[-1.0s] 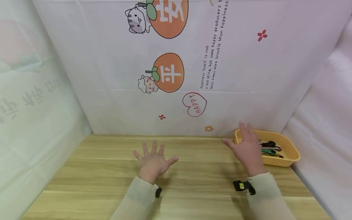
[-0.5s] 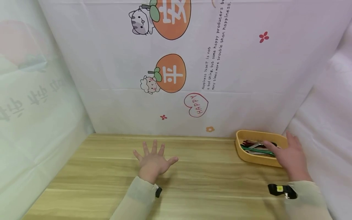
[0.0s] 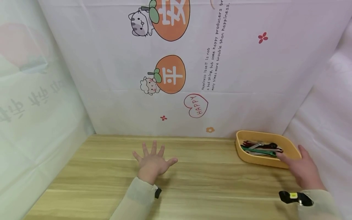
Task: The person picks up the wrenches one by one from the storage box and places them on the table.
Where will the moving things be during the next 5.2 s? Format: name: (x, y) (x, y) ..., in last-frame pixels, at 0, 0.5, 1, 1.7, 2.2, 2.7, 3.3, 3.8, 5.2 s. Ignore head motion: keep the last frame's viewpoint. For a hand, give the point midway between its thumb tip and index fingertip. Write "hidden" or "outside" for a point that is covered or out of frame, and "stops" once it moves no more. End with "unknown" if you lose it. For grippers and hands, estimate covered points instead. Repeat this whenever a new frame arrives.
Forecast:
yellow plastic storage box: (268, 149) (268, 149) (268, 149) (264, 151) (262, 152) (260, 153) (253, 156) (247, 158) (223, 162)
right hand: (295, 148) (299, 152) (298, 155) (294, 158) (291, 157) (289, 159) (282, 161) (276, 162) (249, 166)

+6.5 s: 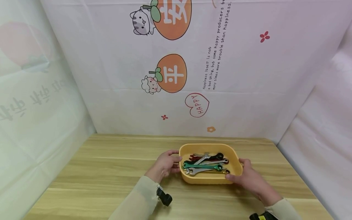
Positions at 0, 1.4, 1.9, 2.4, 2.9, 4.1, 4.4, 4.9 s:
yellow plastic storage box: (210, 164) (200, 166) (194, 168) (189, 170) (185, 172) stops
left hand: (185, 155) (175, 156) (169, 159) (164, 161) (160, 161) stops
right hand: (237, 167) (227, 172) (221, 175) (215, 176) (216, 175) (217, 171) stops

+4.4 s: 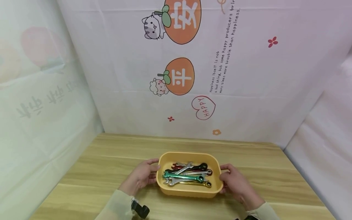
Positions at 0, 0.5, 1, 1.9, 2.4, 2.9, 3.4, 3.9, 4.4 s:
right hand: (222, 173) (223, 173) (223, 175) (223, 176) (223, 175) (223, 176) (229, 163) (236, 145) (224, 139)

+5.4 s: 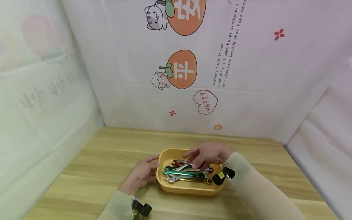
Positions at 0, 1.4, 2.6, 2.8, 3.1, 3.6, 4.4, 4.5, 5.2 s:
green ratchet wrench: (184, 174) (184, 174) (184, 173) (184, 173) (185, 173) (186, 170) (188, 160) (188, 159) (197, 149)
right hand: (191, 163) (185, 171) (188, 175) (188, 175) (188, 175) (190, 171) (189, 159) (189, 158) (198, 147)

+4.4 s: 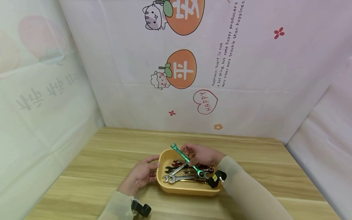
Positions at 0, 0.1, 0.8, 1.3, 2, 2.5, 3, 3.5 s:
green ratchet wrench: (188, 161) (188, 159) (197, 150) (211, 148) (231, 160) (238, 167) (248, 170) (260, 173)
right hand: (189, 160) (189, 158) (198, 148) (212, 145) (233, 156) (240, 163) (251, 167) (263, 169)

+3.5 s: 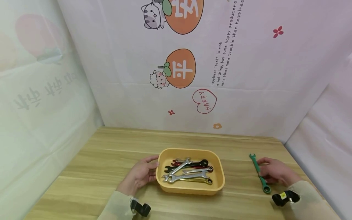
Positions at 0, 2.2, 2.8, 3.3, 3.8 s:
green ratchet wrench: (259, 172) (298, 178) stops
right hand: (262, 168) (301, 179) (307, 170) (293, 150) (269, 134)

